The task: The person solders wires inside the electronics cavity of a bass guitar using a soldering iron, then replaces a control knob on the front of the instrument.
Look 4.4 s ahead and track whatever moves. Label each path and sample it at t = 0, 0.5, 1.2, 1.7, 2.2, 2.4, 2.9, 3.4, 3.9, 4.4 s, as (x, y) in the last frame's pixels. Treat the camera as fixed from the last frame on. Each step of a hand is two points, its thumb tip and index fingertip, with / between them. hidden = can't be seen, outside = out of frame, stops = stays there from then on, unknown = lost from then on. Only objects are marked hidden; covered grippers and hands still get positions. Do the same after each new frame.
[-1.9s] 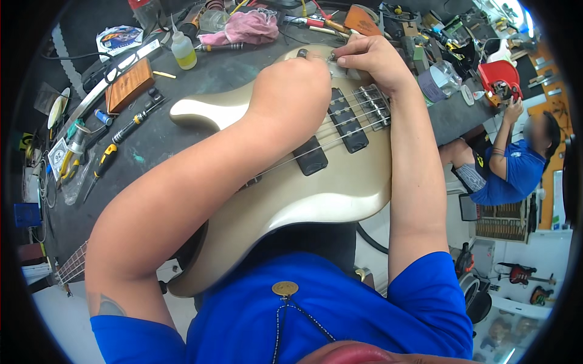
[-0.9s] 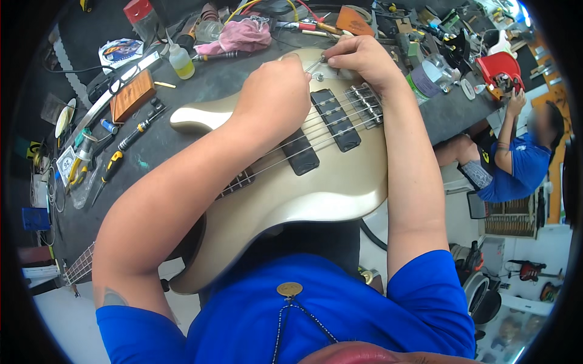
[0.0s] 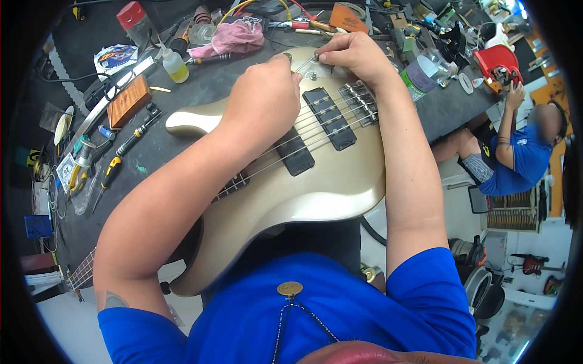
yellow and black screwdriver: (303, 66) (304, 66) (310, 63) (311, 62) (312, 62) (308, 64) (311, 62) (311, 61) (307, 65) (287, 52)
left hand: (295, 77)/(283, 77) (296, 76)/(283, 78) (304, 82)/(290, 77) (299, 82)/(290, 76) (297, 83)/(290, 78) (300, 72)/(285, 74) (292, 86)/(291, 74) (305, 80)/(289, 73) (300, 72)/(285, 73) (276, 57)/(272, 47)

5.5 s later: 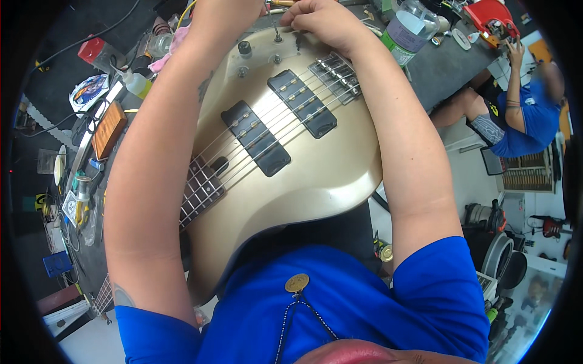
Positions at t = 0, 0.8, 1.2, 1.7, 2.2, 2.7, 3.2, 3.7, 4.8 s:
yellow and black screwdriver: (269, 9) (276, 20) (277, 24) (278, 32) (279, 33) hidden hidden hidden (213, 51)
left hand: outside outside outside outside outside outside outside outside (210, 64)/(207, 49)
right hand: (293, 25)/(284, 26) (292, 27)/(284, 27) (293, 17)/(283, 16) (291, 27)/(281, 29) (290, 27)/(282, 32) (289, 31)/(283, 31) (286, 33)/(282, 34) (289, 12)/(296, 18) (281, 27)/(290, 31)

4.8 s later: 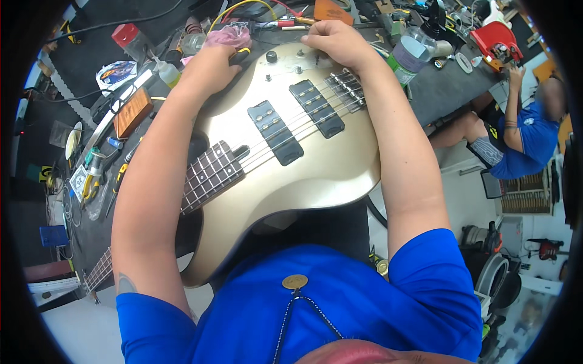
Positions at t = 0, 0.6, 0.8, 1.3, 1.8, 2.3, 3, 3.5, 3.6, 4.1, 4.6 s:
yellow and black screwdriver: (240, 56) (234, 8) (248, 6) outside outside outside (300, 11) hidden hidden hidden hidden
left hand: (236, 68)/(234, 54) outside outside outside outside outside (313, 7)/(296, 1) (302, 12)/outside (301, 11)/outside (303, 7)/outside (303, 11)/outside
right hand: (302, 43)/(309, 47) (282, 28)/(280, 27) (279, 25)/(283, 33) (312, 4)/(308, 19) (297, 14)/(294, 19) (320, 4)/(315, 17) (314, 6)/(314, 22) outside outside outside outside

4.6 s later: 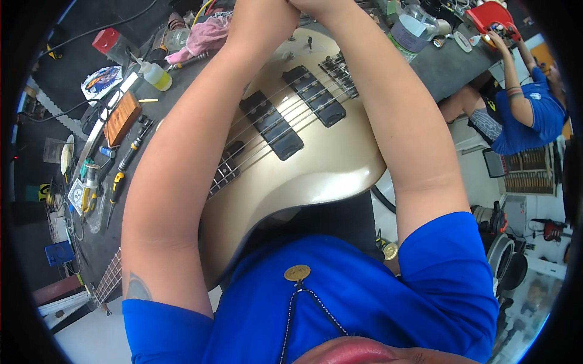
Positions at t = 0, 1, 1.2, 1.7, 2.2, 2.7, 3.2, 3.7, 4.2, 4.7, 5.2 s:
yellow and black screwdriver: hidden outside outside outside (150, 80) (61, 254) (149, 105) (184, 74) stops
right hand: outside (299, 1)/(296, 2) (298, 43)/(292, 35) (295, 42)/(291, 38) (282, 40)/(283, 35) (290, 11)/(295, 13) (276, 11)/(289, 17) (285, 10)/(285, 8) (291, 28)/(299, 29) (292, 7)/(306, 19) (289, 12)/(297, 19)

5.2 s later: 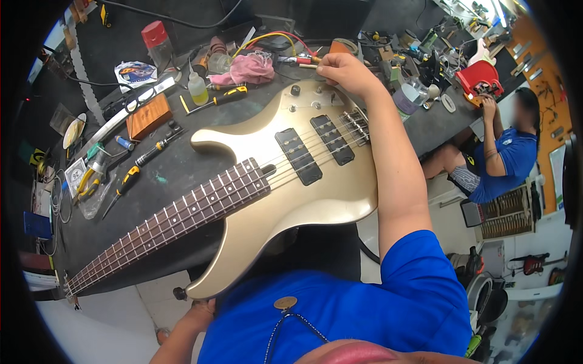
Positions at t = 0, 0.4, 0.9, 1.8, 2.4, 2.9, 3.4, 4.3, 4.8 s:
left hand: (215, 307)/(208, 291) (215, 310)/(214, 293) (217, 311)/(215, 293) (215, 307)/(212, 296) (210, 299)/(207, 293) (219, 319)/(222, 308) (226, 321)/(231, 297) (216, 321)/(215, 293) (159, 261)/(131, 233)
right hand: (317, 69)/(321, 75) (316, 72)/(320, 77) (317, 81)/(320, 82) (320, 89)/(329, 86) (314, 94)/(317, 89) (319, 88)/(335, 86) (324, 86)/(339, 85) (259, 167)/(239, 115) (282, 217)/(307, 136)

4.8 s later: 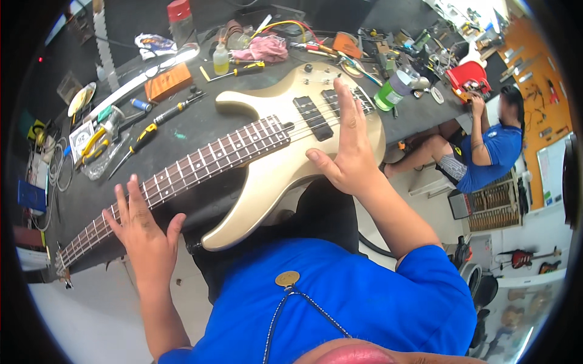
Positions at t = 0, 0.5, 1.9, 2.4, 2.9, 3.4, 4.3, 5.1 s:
left hand: (171, 216)/(148, 180) (149, 215)/(111, 187) (160, 228)/(125, 188) (146, 223)/(111, 188) (162, 231)/(128, 190) (171, 220)/(133, 184) (173, 217)/(138, 176) (160, 232)/(129, 189)
right hand: (306, 158)/(329, 93) (295, 155)/(311, 97) (321, 133)/(361, 76) (306, 141)/(326, 88) (333, 135)/(361, 73) (335, 125)/(344, 78) (318, 130)/(336, 80) (327, 144)/(356, 65)

